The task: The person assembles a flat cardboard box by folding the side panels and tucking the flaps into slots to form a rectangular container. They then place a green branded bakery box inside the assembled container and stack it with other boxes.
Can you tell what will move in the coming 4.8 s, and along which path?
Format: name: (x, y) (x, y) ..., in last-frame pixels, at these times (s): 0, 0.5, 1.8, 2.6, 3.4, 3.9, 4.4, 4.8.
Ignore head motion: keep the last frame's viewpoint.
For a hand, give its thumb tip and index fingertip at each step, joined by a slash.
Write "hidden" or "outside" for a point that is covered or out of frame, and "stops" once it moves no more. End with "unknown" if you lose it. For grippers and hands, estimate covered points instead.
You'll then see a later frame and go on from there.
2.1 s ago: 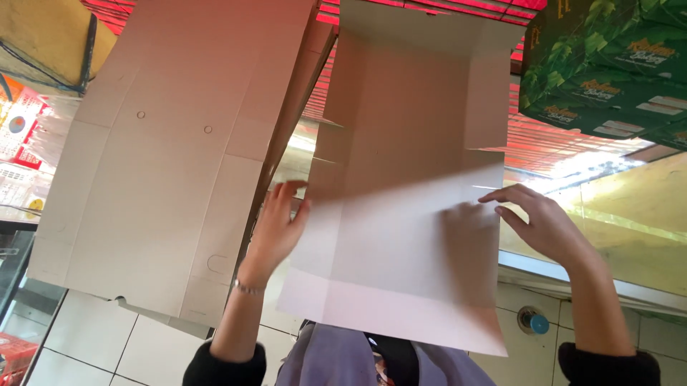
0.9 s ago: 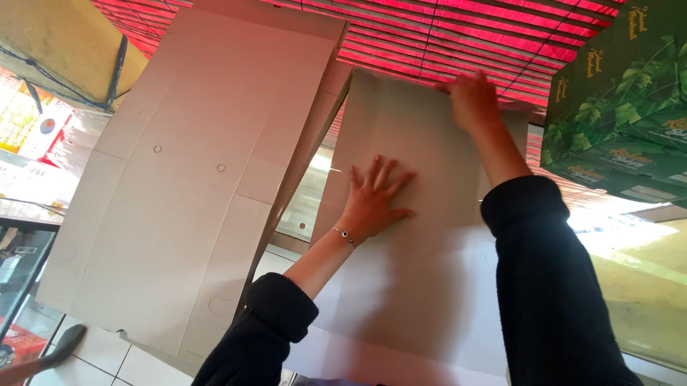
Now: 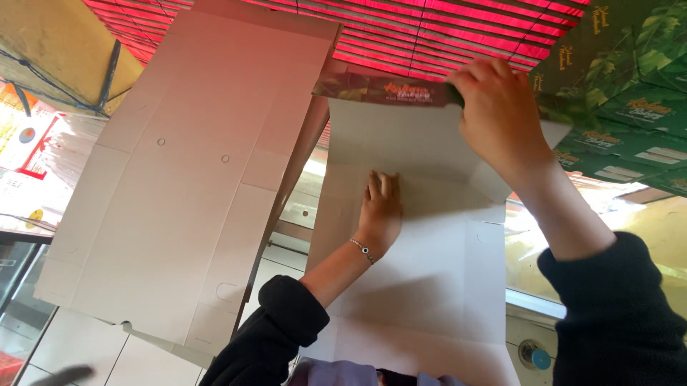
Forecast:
green printed cardboard bakery box: (416, 214) (428, 244) (414, 255) (416, 251) (407, 248) (416, 252) (422, 261) (415, 248)
left hand: (395, 204)/(392, 172) (413, 199)/(414, 178) (415, 365)/(431, 353) (398, 191)/(388, 155) (338, 243)/(314, 216) (326, 239)/(319, 217) (329, 216)/(337, 195) (336, 163)/(339, 143)
right hand: (471, 105)/(454, 81) (488, 214)/(450, 174) (436, 314)/(418, 275) (419, 194)/(423, 162) (428, 176)/(440, 149) (485, 202)/(506, 183) (464, 294)/(471, 240) (443, 305)/(434, 291)

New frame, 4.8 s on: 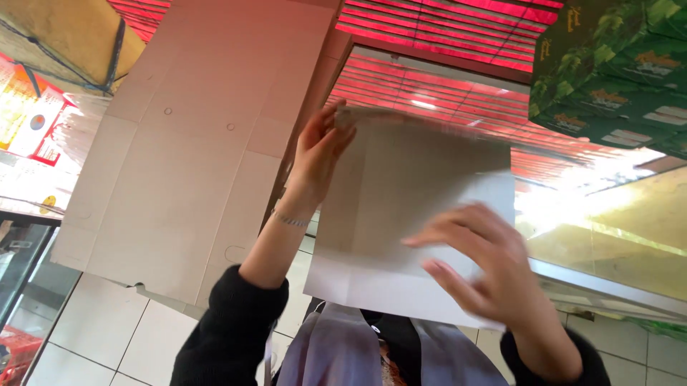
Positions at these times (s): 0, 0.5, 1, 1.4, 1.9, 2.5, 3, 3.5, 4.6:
green printed cardboard bakery box: (413, 209) (430, 166) (429, 181) (426, 188) (421, 182) (432, 185) (438, 180) (439, 186) (442, 191)
left hand: (339, 127)/(342, 109) (367, 83)/(353, 77) (354, 111)/(349, 92) (359, 117)/(352, 83) (408, 123)/(381, 93) (333, 176)/(318, 162) (367, 240)/(367, 226) (367, 255)/(367, 241) (385, 276)/(371, 256)
right hand: (435, 244)/(428, 232) (432, 59)/(427, 73) (502, 134)/(525, 122) (473, 118)/(492, 96) (415, 122)/(441, 94) (508, 103)/(530, 79) (371, 333)/(371, 291) (402, 285)/(418, 288) (397, 293)/(403, 283)

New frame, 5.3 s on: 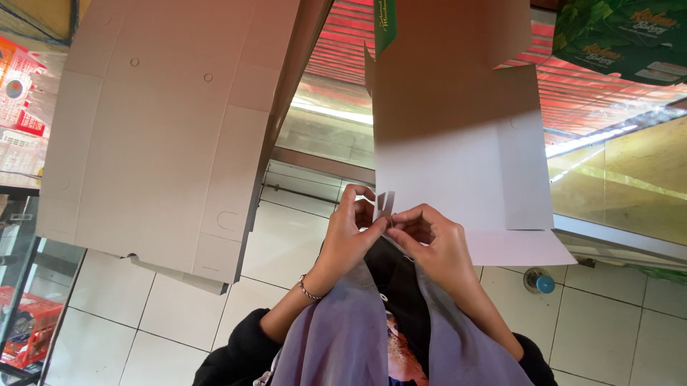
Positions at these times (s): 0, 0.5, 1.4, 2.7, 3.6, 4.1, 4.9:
green printed cardboard bakery box: (451, 123) (451, 123) (423, 114) (390, 103) (379, 102) (377, 107) (387, 112)
left hand: (385, 219)/(371, 198) (395, 227)/(369, 193) (340, 182)/(332, 165) (397, 201)/(379, 191) (378, 226)/(399, 180) (386, 230)/(403, 189) (414, 219)/(406, 216)
right hand: (394, 230)/(398, 221) (398, 215)/(394, 206) (429, 200)/(427, 179) (443, 218)/(435, 216) (410, 216)/(402, 214) (403, 218)/(401, 220) (426, 229)/(441, 231)

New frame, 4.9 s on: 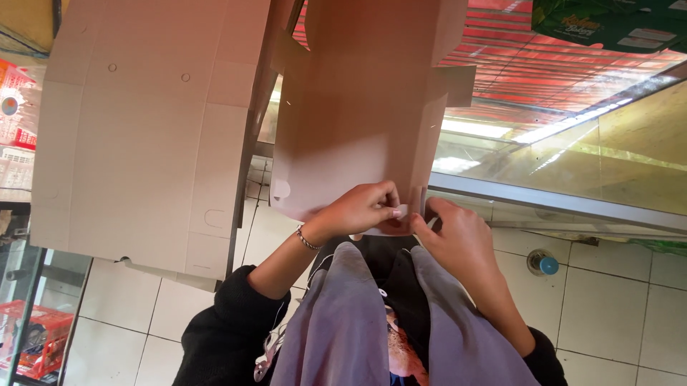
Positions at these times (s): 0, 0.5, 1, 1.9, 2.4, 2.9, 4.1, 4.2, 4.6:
green printed cardboard bakery box: (367, 105) (400, 99) (398, 101) (403, 104) (429, 110) (440, 109) (432, 101) (431, 92) (419, 101)
left hand: (400, 210)/(393, 207) (386, 178)/(379, 170) (323, 132)/(321, 115) (330, 144)/(330, 125) (354, 161)/(353, 136) (363, 156)/(362, 136) (357, 144)/(356, 130) (352, 146)/(352, 140) (326, 147)/(329, 140)
right hand: (413, 219)/(428, 220) (476, 194)/(497, 198) (468, 200)/(489, 194) (477, 206)/(493, 215) (506, 212)/(511, 209) (523, 212)/(541, 223) (328, 79)/(341, 60) (326, 76)/(346, 70) (347, 91)/(338, 60)

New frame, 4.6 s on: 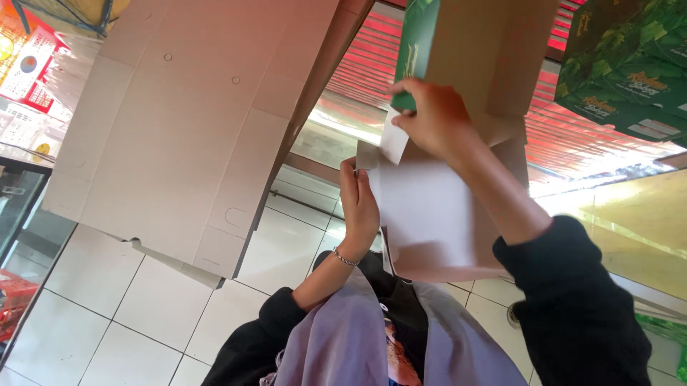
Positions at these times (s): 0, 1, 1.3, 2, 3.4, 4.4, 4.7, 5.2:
green printed cardboard bakery box: (462, 145) (478, 150) (481, 154) (480, 152) (475, 153) stops
left hand: (363, 170)/(366, 163) (376, 163)/(374, 160) (383, 164)/(378, 163) (381, 166)/(373, 166) (396, 185)/(370, 167) (403, 187)/(371, 164) (391, 175)/(371, 162) (382, 167)/(374, 167)
right hand: (395, 123)/(393, 94) (391, 178)/(383, 145) (393, 178)/(381, 151) (395, 179)/(379, 156) (398, 195)/(370, 160) (397, 157)/(403, 147) (395, 159)/(401, 152) (392, 170)/(400, 160)

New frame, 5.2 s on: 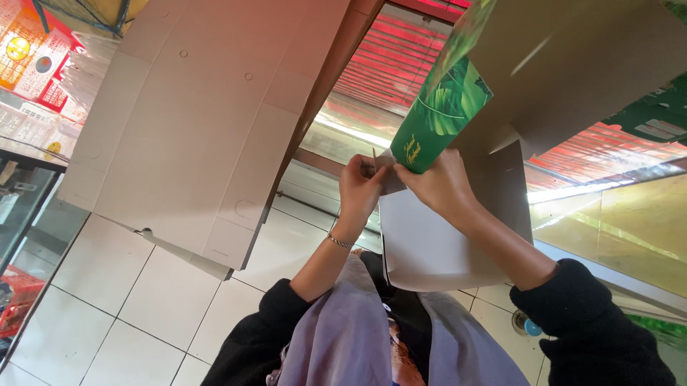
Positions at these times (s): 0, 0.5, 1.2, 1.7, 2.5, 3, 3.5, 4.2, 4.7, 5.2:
green printed cardboard bakery box: (478, 148) (482, 151) (485, 151) (483, 149) (484, 151) (484, 153) (483, 156) (487, 160) (477, 158) (478, 157)
left hand: (388, 166)/(381, 166) (389, 165)/(387, 165) (403, 177)/(381, 168) (375, 158)/(386, 166) (387, 169)/(385, 177) (388, 175)/(387, 179) (384, 174)/(387, 176) (390, 173)/(395, 179) (382, 170)/(385, 177) (385, 175)/(385, 178)
right hand: (398, 167)/(406, 158) (402, 165)/(405, 156) (402, 163)/(399, 159) (405, 167)/(401, 158) (399, 179)/(405, 160) (397, 184)/(403, 169) (395, 186)/(399, 173) (400, 188)/(404, 174) (410, 183)/(397, 164) (391, 163)/(390, 168)

